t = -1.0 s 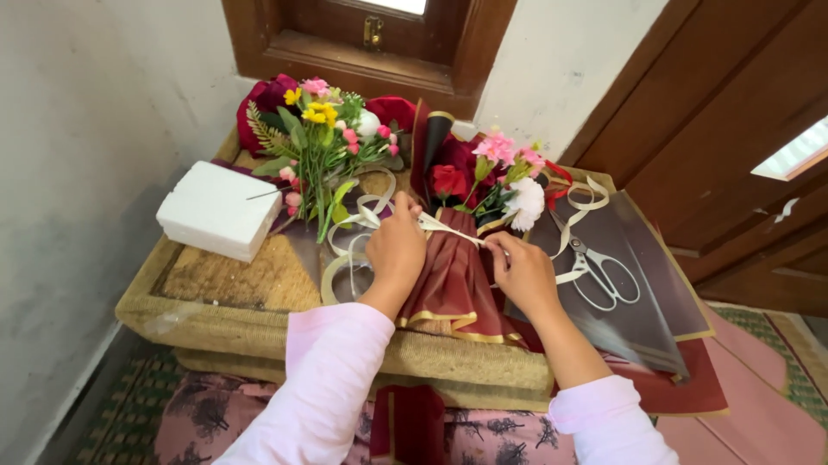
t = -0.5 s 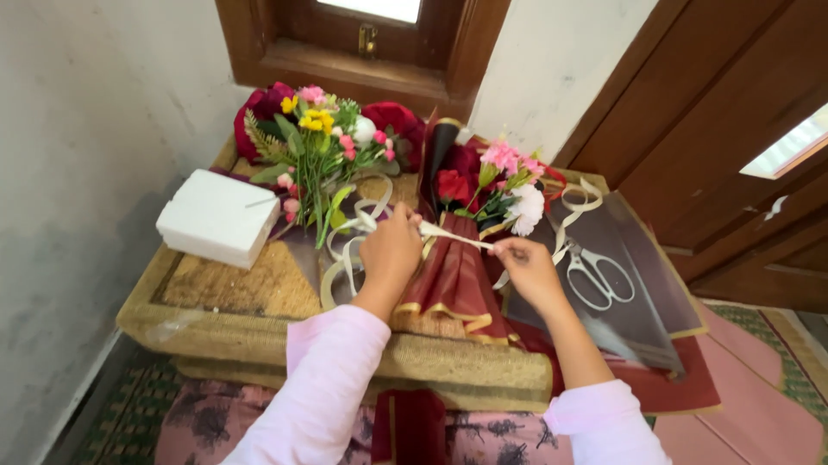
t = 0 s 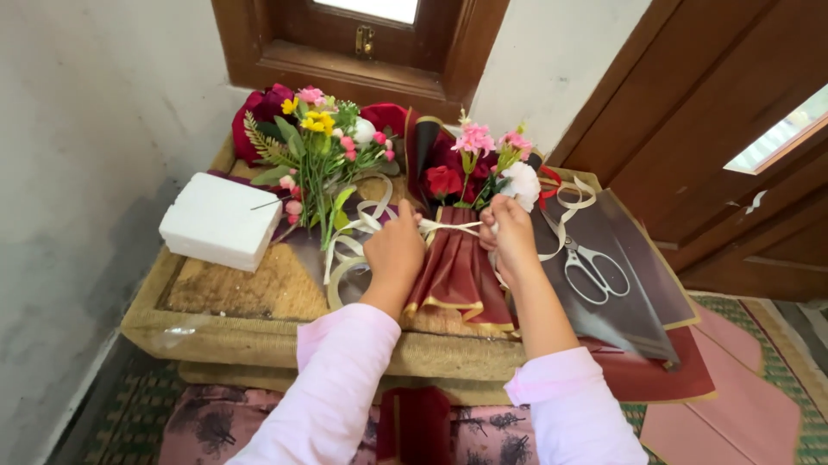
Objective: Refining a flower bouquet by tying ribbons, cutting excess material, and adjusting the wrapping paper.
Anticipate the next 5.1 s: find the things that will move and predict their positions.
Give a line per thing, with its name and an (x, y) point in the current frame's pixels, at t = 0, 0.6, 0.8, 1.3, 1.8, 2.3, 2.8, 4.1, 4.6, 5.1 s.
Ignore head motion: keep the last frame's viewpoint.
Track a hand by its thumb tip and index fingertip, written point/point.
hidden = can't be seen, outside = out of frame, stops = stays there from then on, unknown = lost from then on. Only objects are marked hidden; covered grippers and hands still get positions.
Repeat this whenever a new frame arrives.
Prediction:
flower bouquet wrapped in maroon paper: (462, 213) (475, 217) (473, 213) (480, 207) (480, 210) (488, 208) (470, 205) (466, 209) (475, 214) (476, 212)
cream satin ribbon: (450, 227) (442, 231) (445, 229) (459, 227) (474, 225) (489, 223) (465, 228) (462, 225) (466, 234) (475, 225)
left hand: (416, 217)/(407, 217) (423, 218)/(425, 219) (437, 207)/(434, 216) (500, 217)/(488, 212) (488, 230)/(495, 202) (481, 191)/(485, 207) (422, 174)/(436, 191) (415, 187)/(427, 196) (426, 185)/(436, 199) (459, 201)/(476, 196)
right hand: (500, 195)/(493, 203) (461, 233)/(475, 239) (458, 238)/(477, 247) (472, 238)/(480, 245) (478, 235)/(481, 251) (479, 240)/(478, 242) (504, 213)/(492, 220) (518, 195)/(511, 198) (524, 209)/(517, 209) (492, 205)/(500, 189)

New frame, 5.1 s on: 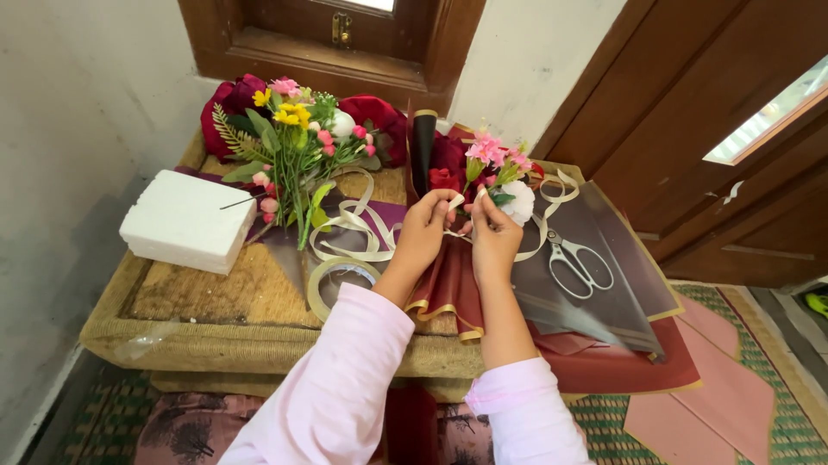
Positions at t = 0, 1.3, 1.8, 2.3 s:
left hand: (443, 202)/(460, 197) (446, 216)/(441, 188) (442, 215)/(432, 191) (447, 205)/(453, 204)
right hand: (476, 205)/(484, 189) (466, 200)/(463, 210) (457, 222)/(447, 223) (458, 218)/(460, 227)

